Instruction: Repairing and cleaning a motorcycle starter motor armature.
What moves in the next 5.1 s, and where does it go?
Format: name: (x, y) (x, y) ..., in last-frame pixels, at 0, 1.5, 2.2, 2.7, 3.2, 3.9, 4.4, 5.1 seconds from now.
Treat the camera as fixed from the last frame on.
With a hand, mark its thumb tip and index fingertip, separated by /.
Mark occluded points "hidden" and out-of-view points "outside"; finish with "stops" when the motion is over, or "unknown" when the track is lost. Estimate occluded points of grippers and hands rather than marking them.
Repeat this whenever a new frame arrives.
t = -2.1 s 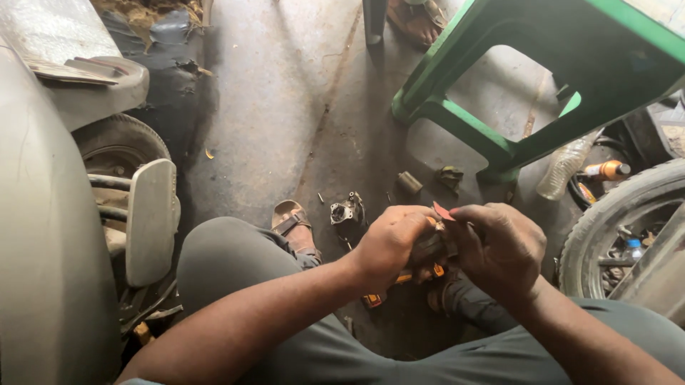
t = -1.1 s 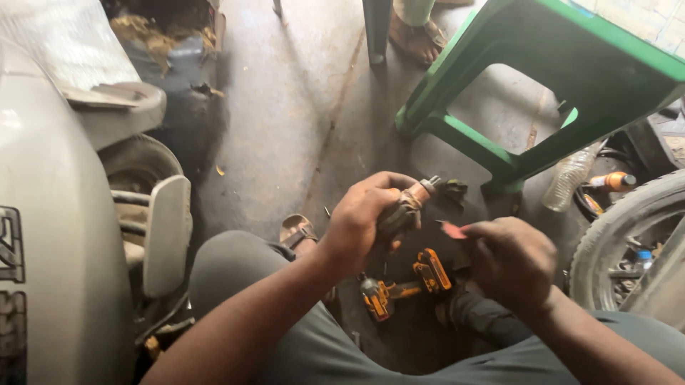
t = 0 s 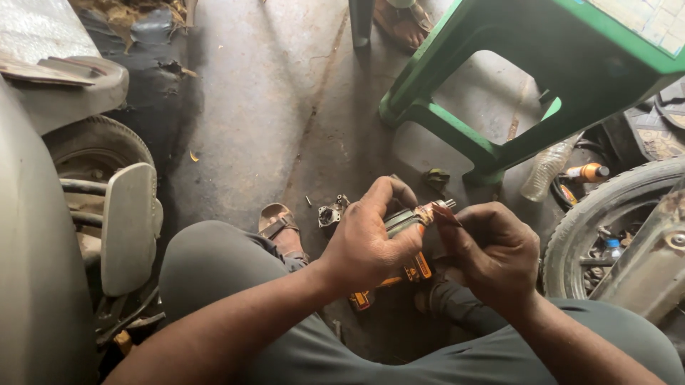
starter motor armature with copper commutator: (408, 219) (401, 209) (409, 223) (406, 221) (415, 232) (406, 210) (409, 222) (399, 200)
small piece of red sandpaper: (446, 216) (457, 212) (438, 212) (457, 207) (446, 208) (459, 214) (441, 214) (451, 213)
left hand: (418, 228)/(411, 209) (419, 203)/(406, 201) (426, 231)/(415, 210) (424, 217)/(408, 207) (432, 239)/(422, 220) (414, 221)/(414, 201) (429, 239)/(411, 209) (393, 196)/(399, 187)
right hand: (446, 226)/(451, 225) (458, 221)/(466, 226) (443, 221)/(453, 226) (456, 220)/(463, 222) (447, 222)/(457, 223) (458, 223)/(469, 226) (439, 226)/(452, 224) (452, 218)/(462, 221)

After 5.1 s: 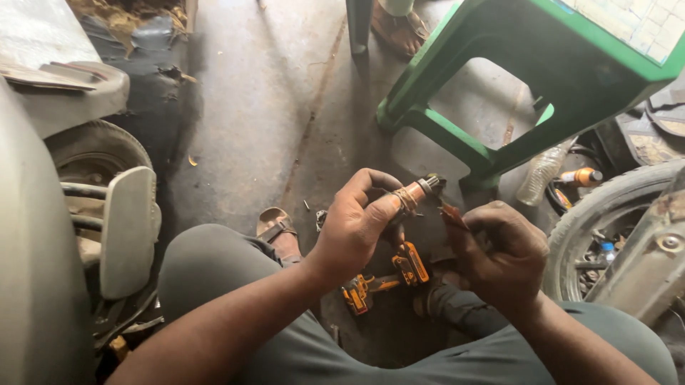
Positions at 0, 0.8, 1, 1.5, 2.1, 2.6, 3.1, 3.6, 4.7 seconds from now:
starter motor armature with copper commutator: (400, 203) (416, 235) (418, 235) (415, 232) (418, 237) (399, 207) (416, 225) (406, 208) (394, 211)
small piece of red sandpaper: (452, 216) (442, 213) (442, 214) (443, 212) (441, 208) (450, 219) (442, 209) (437, 225) (444, 221)
left hand: (395, 199)/(401, 191) (433, 243)/(424, 223) (429, 238)/(419, 220) (430, 238)/(420, 219) (431, 240)/(421, 217) (387, 191)/(401, 190) (430, 240)/(424, 218) (417, 219)/(410, 204) (376, 190)/(395, 191)
right hand: (452, 221)/(462, 224) (445, 224)/(456, 225) (444, 227)/(457, 228) (445, 226)/(456, 227) (441, 220)/(454, 219) (451, 226)/(463, 227) (445, 221)/(455, 220) (442, 232)/(448, 229) (450, 235)/(460, 230)

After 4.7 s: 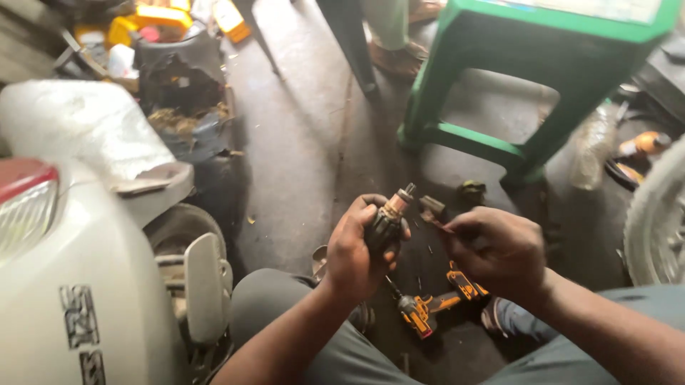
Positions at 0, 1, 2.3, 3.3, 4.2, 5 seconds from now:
starter motor armature with copper commutator: (387, 221) (369, 197) (360, 179) (394, 203) (347, 201) (376, 201)
small piece of red sandpaper: (435, 221) (456, 216) hidden hidden hidden (446, 242)
dirty olive-grey rag: hidden hidden hidden (457, 244) (454, 226) (524, 211)
left hand: (367, 207)/(385, 204) (367, 196)/(360, 175) (370, 186)/(357, 163) (423, 212)/(414, 208) (365, 199)/(359, 199) (366, 200)/(370, 180)
right hand: (443, 233)/(450, 227) (464, 222)/(456, 210) (517, 261)/(523, 252) (483, 190)/(451, 190) (490, 244)/(489, 204) (482, 211)/(489, 217)

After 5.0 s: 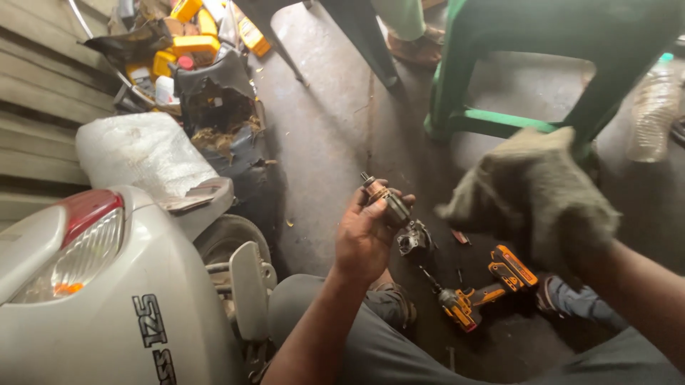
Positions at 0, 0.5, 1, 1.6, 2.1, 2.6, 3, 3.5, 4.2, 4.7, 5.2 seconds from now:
starter motor armature with copper commutator: (389, 203) (451, 201) hidden hidden (448, 239) (451, 237) (451, 237) (454, 234) (457, 230) stops
dirty olive-grey rag: (535, 198) (504, 220) (483, 226) (478, 213) (468, 210) (465, 212) (459, 216) (457, 213) (466, 207) (468, 209) (455, 212)
left hand: (379, 204)/(382, 184) (435, 210)/(436, 194) (449, 227)/(438, 255) (453, 229)/(436, 247) (460, 236)/(434, 244) (461, 238)/(437, 241) (461, 240)/(439, 234) (460, 241)/(435, 244) (464, 241)/(442, 236) (460, 240)/(443, 231) (457, 239)/(437, 243)
right hand: (493, 202)/(501, 207) (465, 209)/(471, 204) (451, 233)/(454, 218) (447, 236)/(451, 215) (450, 225)/(442, 213) (450, 221)/(442, 205) (445, 216)/(432, 200) (441, 215)/(436, 200) (454, 203)/(445, 207) (461, 205)/(452, 208) (446, 222)/(443, 204)

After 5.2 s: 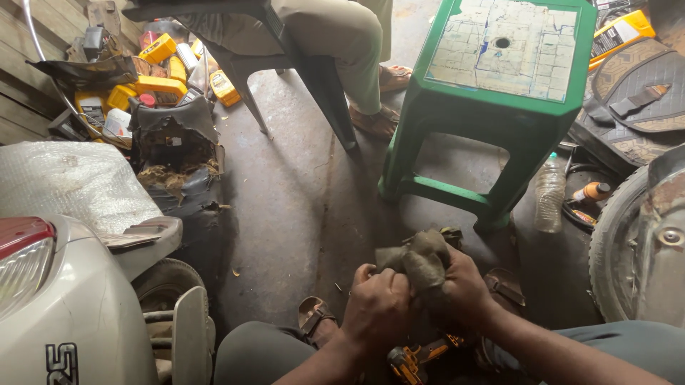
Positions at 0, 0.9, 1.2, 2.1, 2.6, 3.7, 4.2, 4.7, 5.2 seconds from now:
starter motor armature with copper commutator: (421, 278) (419, 273) (426, 265) (411, 278) (416, 285) (403, 273) (403, 267) (399, 259) (396, 251)
dirty olive-grey rag: (422, 265) (446, 257) (448, 258) (428, 257) (424, 263) (424, 253) (427, 243) (420, 249) (422, 244)
left hand: (423, 290)/(405, 293) (425, 288)/(413, 258) (416, 278)/(405, 259) (421, 289)/(398, 293) (427, 293)/(407, 293) (414, 280)/(401, 273) (411, 275)/(398, 275) (407, 265)/(401, 265) (391, 251)/(409, 253)
right hand: (415, 274)/(411, 258) (442, 268)/(438, 253) (442, 262)/(434, 257) (426, 264)/(418, 258) (425, 253)/(414, 259) (445, 234)/(421, 241) (448, 233)/(424, 239) (439, 243)/(417, 247) (451, 228)/(422, 233)

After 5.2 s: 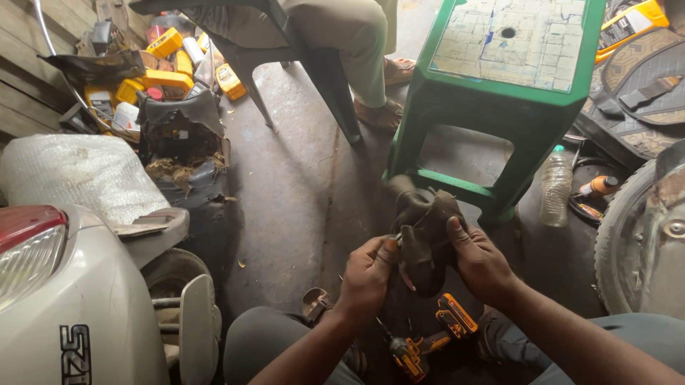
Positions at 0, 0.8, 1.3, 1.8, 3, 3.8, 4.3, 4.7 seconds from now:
starter motor armature with copper commutator: (397, 242) (387, 231) (358, 232) (378, 267) (402, 282) (408, 280) (400, 269) (397, 272)
dirty olive-grey rag: (424, 235) (417, 243) (483, 234) (470, 252) (416, 247) (425, 229) (460, 252) (443, 259)
left hand: (393, 241)/(410, 243) (383, 239)/(391, 229) (341, 233)/(358, 219) (382, 277)/(395, 271) (411, 291)/(417, 297) (418, 289)/(422, 292) (406, 280)/(415, 280) (396, 283)/(411, 284)
right hand: (453, 219)/(423, 225) (423, 245)/(408, 239) (444, 230)/(427, 235) (435, 273)/(438, 239) (419, 274)/(422, 267) (434, 259)/(436, 264) (483, 218)/(468, 234) (459, 265)/(454, 238)

